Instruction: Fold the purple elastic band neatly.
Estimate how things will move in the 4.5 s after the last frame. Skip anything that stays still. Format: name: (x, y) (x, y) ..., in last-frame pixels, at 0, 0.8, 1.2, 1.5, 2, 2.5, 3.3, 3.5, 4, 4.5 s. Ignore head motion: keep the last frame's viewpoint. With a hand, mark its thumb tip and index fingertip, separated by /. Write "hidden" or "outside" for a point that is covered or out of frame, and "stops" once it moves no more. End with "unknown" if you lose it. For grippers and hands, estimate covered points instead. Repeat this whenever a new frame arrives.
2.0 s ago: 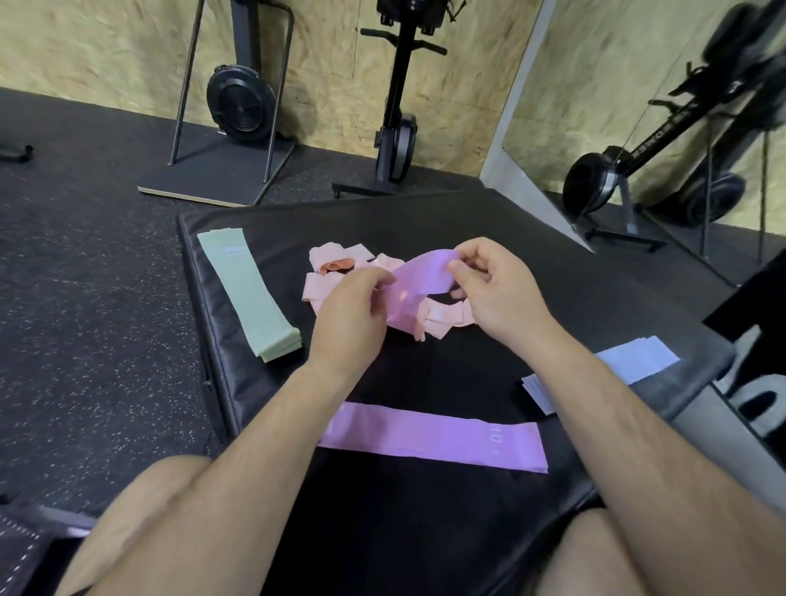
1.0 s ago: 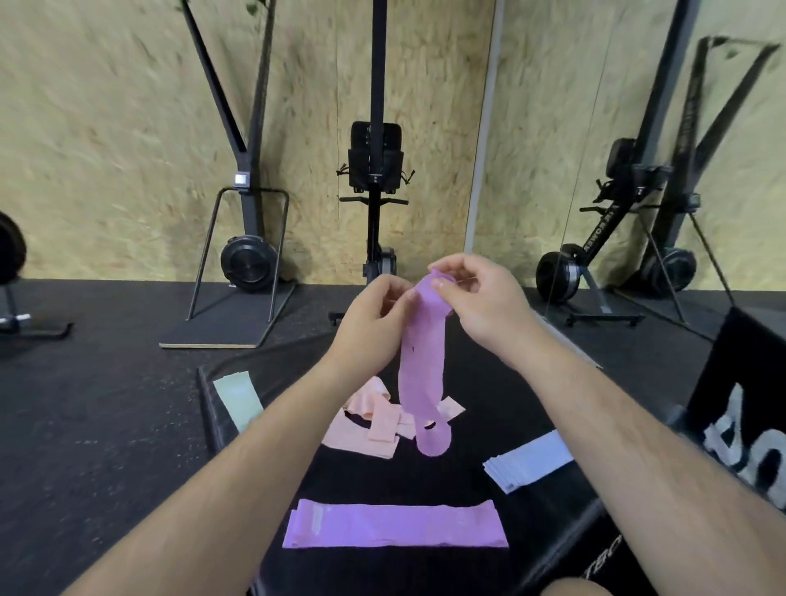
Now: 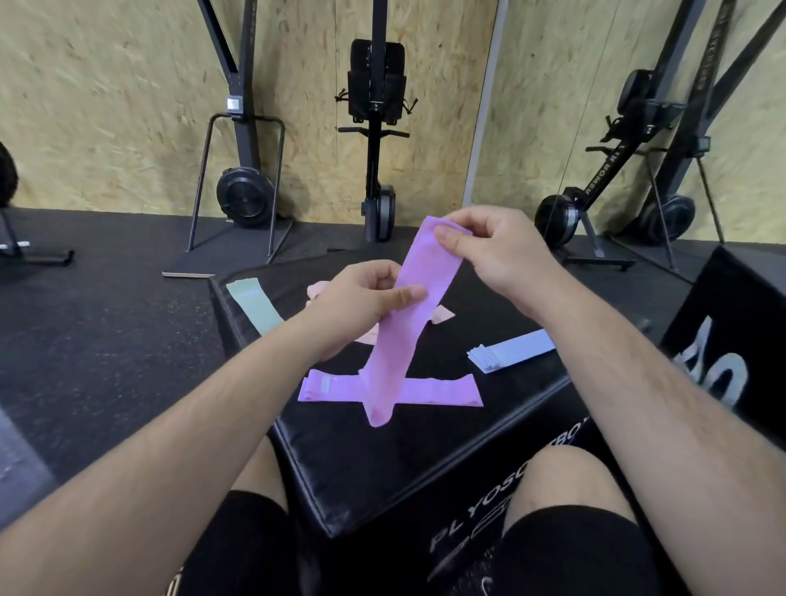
purple elastic band: (403, 320) (390, 336) (396, 324) (361, 332) (391, 307) (434, 333) (392, 369) (387, 372) (388, 387) (387, 391)
left hand: (424, 291)/(414, 295) (419, 298)/(407, 308) (412, 312)/(389, 289) (411, 260)/(406, 267) (410, 254)/(406, 267) (409, 236)/(404, 245) (335, 345)/(334, 338) (320, 352)/(319, 347) (318, 371)/(318, 366) (313, 373)/(318, 369)
right hand: (442, 228)/(435, 232) (422, 302)/(414, 296) (440, 286)/(434, 277) (402, 299)/(412, 280) (425, 254)/(426, 252) (418, 262)/(411, 263) (360, 357)/(370, 367) (356, 361)/(365, 371) (353, 378)/(373, 379) (346, 380)/(373, 379)

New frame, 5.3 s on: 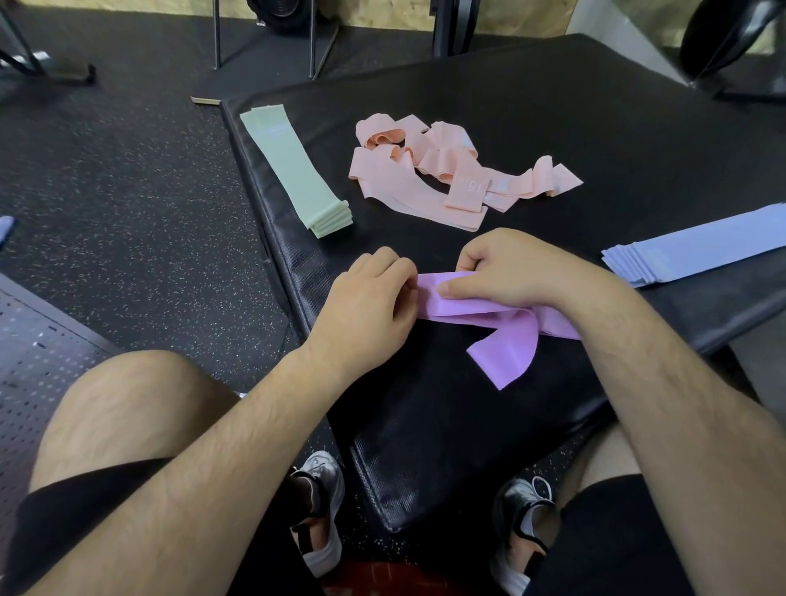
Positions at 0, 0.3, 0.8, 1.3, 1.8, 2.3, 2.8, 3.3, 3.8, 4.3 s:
purple elastic band: (481, 307) (482, 308) (492, 314) (497, 319) (504, 305) (506, 306) (457, 302) (454, 301) (460, 297) (571, 318)
stack of purple elastic bands: (476, 320) (476, 320) (476, 320) (476, 320) (476, 320) (476, 320) (476, 320) (476, 320) (473, 311) (591, 335)
left hand: (408, 291)/(406, 288) (430, 301)/(419, 289) (426, 297)/(417, 292) (471, 308)/(462, 306) (486, 310)/(469, 306) (484, 316)/(473, 308) (553, 329)/(547, 314) (556, 330)/(554, 314) (576, 320)/(571, 289) (576, 321)/(570, 303)
right hand: (440, 287)/(465, 290) (462, 292)/(482, 293) (478, 297)/(496, 297) (485, 304)/(495, 301) (529, 296)/(541, 303) (547, 305)/(553, 307) (576, 324)/(570, 309) (621, 320)/(612, 310) (620, 317)/(596, 293) (622, 322)/(596, 316)

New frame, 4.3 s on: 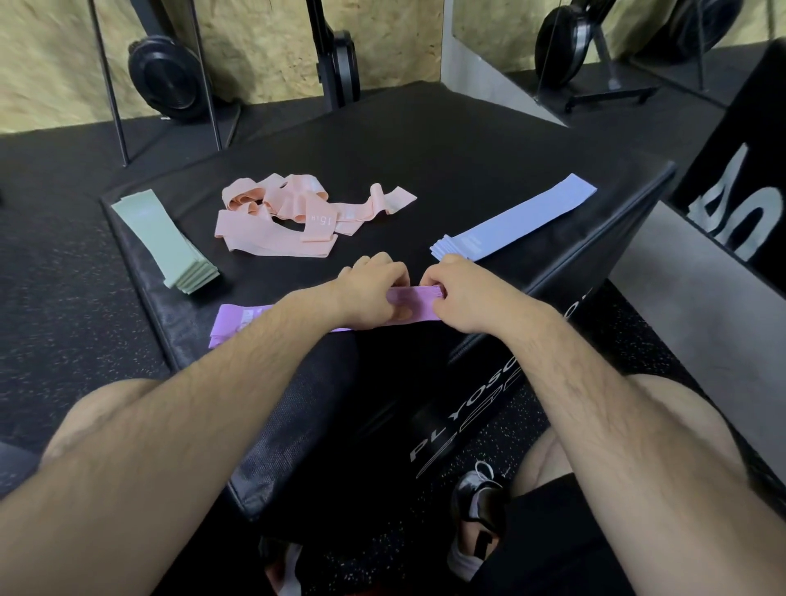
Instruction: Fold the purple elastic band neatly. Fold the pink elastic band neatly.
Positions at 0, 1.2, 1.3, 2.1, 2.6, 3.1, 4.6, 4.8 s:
purple elastic band: (405, 305) (350, 291) (356, 262) (478, 197) (483, 214) (460, 212) (487, 200) (487, 200)
stack of purple elastic bands: (405, 313) (331, 304) (336, 273) (478, 185) (484, 206) (460, 207) (487, 205) (487, 205)
pink elastic band: (319, 216) (319, 216) (319, 216) (319, 216) (319, 216) (319, 216) (314, 219) (315, 232)
left hand: (411, 307)/(402, 293) (239, 312)/(225, 310) (233, 292)/(227, 289) (423, 189)/(431, 173) (421, 221)/(430, 224) (423, 196)/(428, 198) (296, 259)/(300, 255) (294, 266)/(305, 253)
right hand: (443, 298)/(423, 298) (443, 285)/(439, 279) (454, 254)/(448, 242) (562, 149)/(538, 148) (553, 169)/(546, 186) (489, 162)/(488, 167) (310, 267)/(294, 265) (300, 263)/(307, 246)

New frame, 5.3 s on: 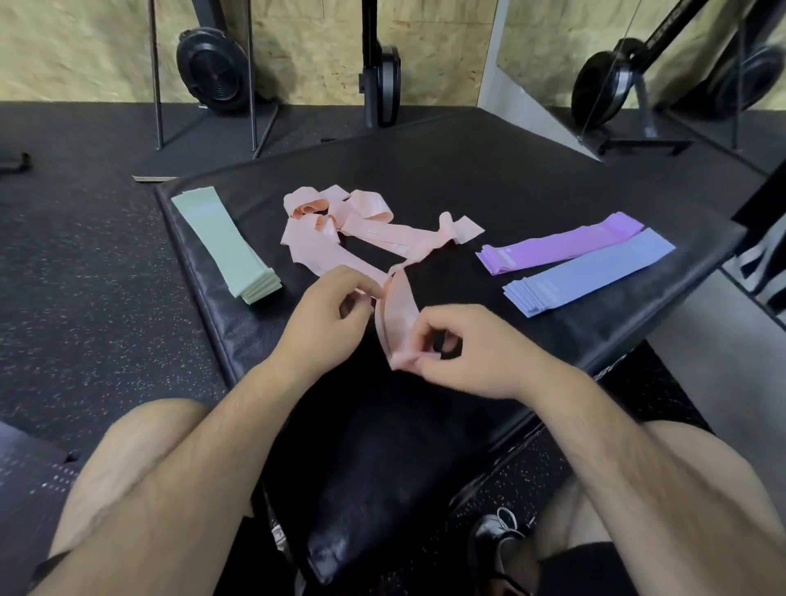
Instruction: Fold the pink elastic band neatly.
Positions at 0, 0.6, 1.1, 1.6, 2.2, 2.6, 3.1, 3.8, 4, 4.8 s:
pink elastic band: (397, 317) (402, 378) (401, 374) (397, 378) (399, 384) (403, 381) (396, 364) (408, 357) (402, 362) (399, 358)
left hand: (357, 305)/(383, 300) (397, 311)/(397, 306) (386, 311)/(400, 281) (342, 294)/(353, 274) (292, 347)/(291, 338) (278, 354)/(280, 344) (273, 355)/(285, 345) (324, 363)/(317, 360) (324, 365)/(328, 355) (372, 371)/(371, 366)
right hand: (402, 361)/(421, 360) (436, 319)/(425, 291) (418, 274)/(404, 273) (358, 306)/(352, 291) (301, 355)/(314, 357) (298, 362)/(328, 359) (311, 353)/(340, 349) (334, 353)/(355, 352) (343, 357)/(358, 353) (381, 350)/(403, 346)

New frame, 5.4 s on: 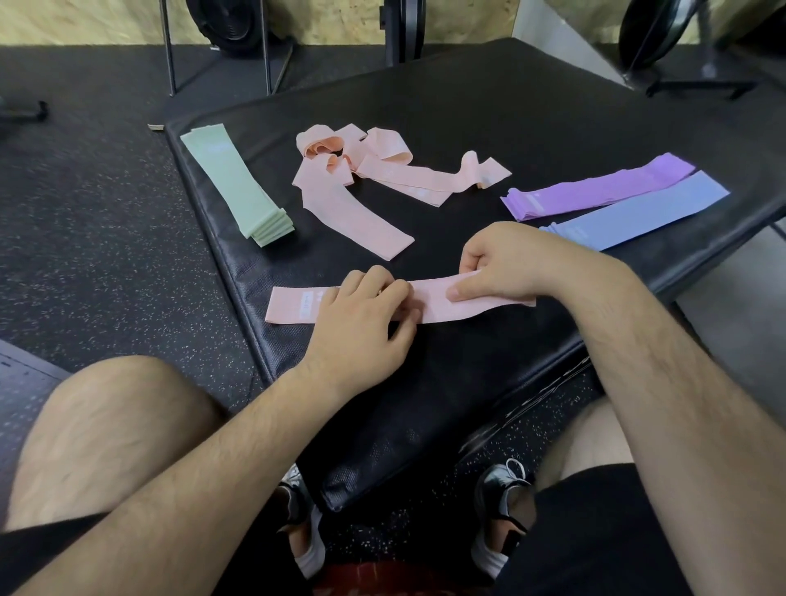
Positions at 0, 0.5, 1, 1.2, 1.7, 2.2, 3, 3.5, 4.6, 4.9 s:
pink elastic band: (424, 300) (433, 303) (372, 305) (370, 304) (368, 304) (360, 301) (406, 310) stops
pink elastic band: (339, 210) (339, 210) (339, 210) (339, 210) (339, 210) (339, 210) (331, 201) (393, 205) (407, 251) (409, 266)
left hand: (413, 310)/(403, 305) (416, 310)/(414, 305) (473, 317)/(462, 309) (473, 317)/(463, 303) (476, 318)/(472, 298) (472, 296)/(462, 280) (387, 241)/(379, 244) (390, 216)/(390, 224) (382, 200)/(388, 198) (353, 214)/(355, 207)
right hand: (449, 293)/(466, 287) (458, 296)/(478, 290) (464, 291)/(490, 292) (490, 294)/(502, 289) (500, 318)/(491, 288) (477, 287)/(466, 271) (405, 235)/(398, 241) (439, 175)/(431, 176) (393, 209)/(393, 227) (358, 226)/(370, 238)

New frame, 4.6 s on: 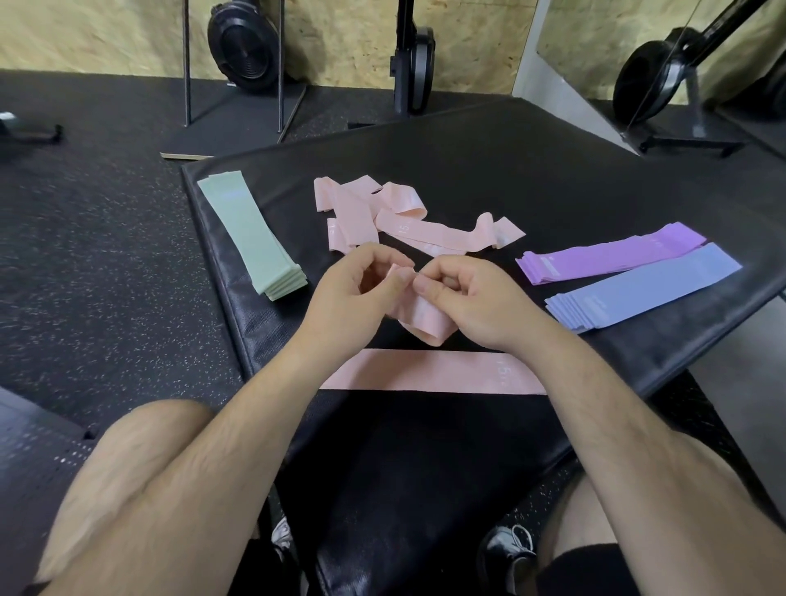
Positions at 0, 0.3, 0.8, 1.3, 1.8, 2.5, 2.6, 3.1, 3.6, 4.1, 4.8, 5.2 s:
pink elastic band: (425, 317) (424, 335) (377, 370) (370, 388) (365, 392) (390, 374) (398, 372) (398, 375) (402, 378) (420, 367) (418, 376) (428, 372)
left hand: (405, 270)/(412, 269) (375, 282)/(378, 276) (281, 309)/(296, 318) (282, 347)/(288, 337) (285, 364)/(295, 359) (309, 365)/(307, 358) (311, 363)/(307, 358) (312, 362)/(303, 357) (353, 384)/(347, 366) (356, 380)/(350, 363) (369, 380)/(366, 365) (410, 376)/(399, 371)
right hand: (416, 279)/(415, 296) (380, 297)/(391, 308) (316, 334)/(333, 347) (298, 348)/(323, 361) (303, 346)/(318, 359) (344, 361)/(368, 363) (348, 357)/(369, 362) (361, 347)/(384, 364) (356, 355)/(386, 362) (392, 359)/(416, 362) (410, 359)/(448, 360) (430, 368)/(449, 362)

